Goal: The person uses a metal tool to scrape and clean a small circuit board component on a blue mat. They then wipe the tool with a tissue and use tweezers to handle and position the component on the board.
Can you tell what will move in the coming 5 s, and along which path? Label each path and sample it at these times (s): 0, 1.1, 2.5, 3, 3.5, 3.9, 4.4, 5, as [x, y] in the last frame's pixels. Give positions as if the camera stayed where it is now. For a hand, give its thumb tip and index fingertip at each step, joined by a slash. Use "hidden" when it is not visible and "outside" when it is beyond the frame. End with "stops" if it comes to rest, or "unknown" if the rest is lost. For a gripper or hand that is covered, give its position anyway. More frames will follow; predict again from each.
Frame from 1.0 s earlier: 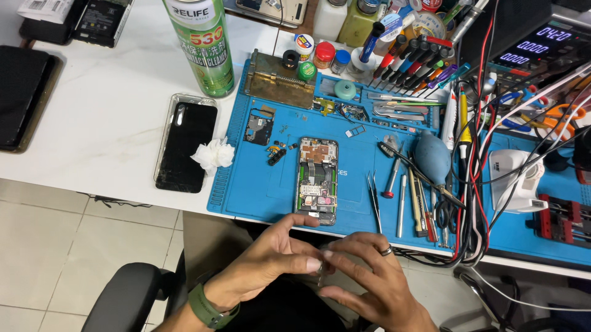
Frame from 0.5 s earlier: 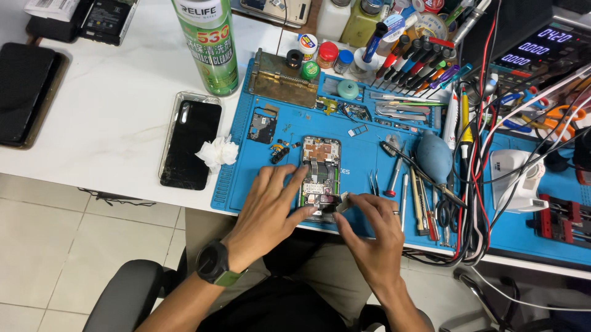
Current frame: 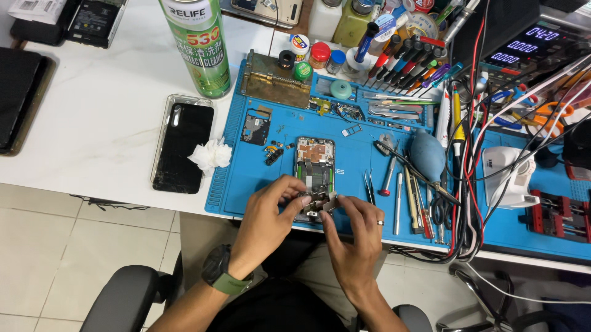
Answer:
phone circuit board: [318, 202] [324, 202] [321, 205] [332, 205] [333, 204] [329, 204] [335, 204] [335, 203]
small metal shield plate: [331, 201] [340, 200] [338, 213] hidden hidden hidden hidden hidden
left hand: [308, 201]/[305, 192] [315, 204]/[311, 196] [329, 210]/[326, 206] [328, 211]/[332, 202] [333, 214]/[329, 225] [339, 213]/[339, 204] [333, 216]/[319, 234] [333, 216]/[319, 237]
right hand: [322, 214]/[338, 199] [324, 217]/[336, 206] [345, 214]/[346, 210] [354, 214]/[353, 210] [355, 214]/[354, 210] [352, 216]/[351, 212] [358, 212]/[358, 207] [340, 221]/[343, 219]

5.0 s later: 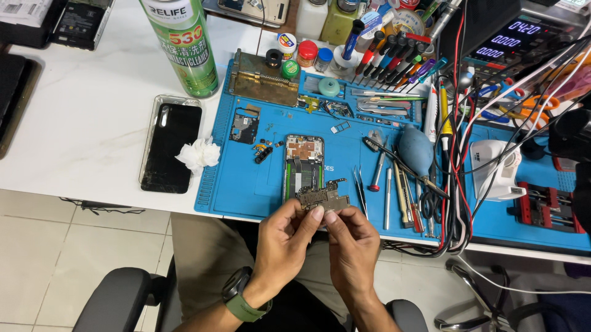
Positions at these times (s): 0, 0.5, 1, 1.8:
phone circuit board: [322, 198] [319, 201] [323, 204] [325, 211]
left hand: [320, 211]/[307, 232] [315, 215]/[300, 236] [317, 217]/[305, 238] [327, 220]/[327, 222]
right hand: [329, 216]/[332, 214] [334, 218]/[332, 215] [342, 219]/[339, 219] [346, 218]/[344, 215]

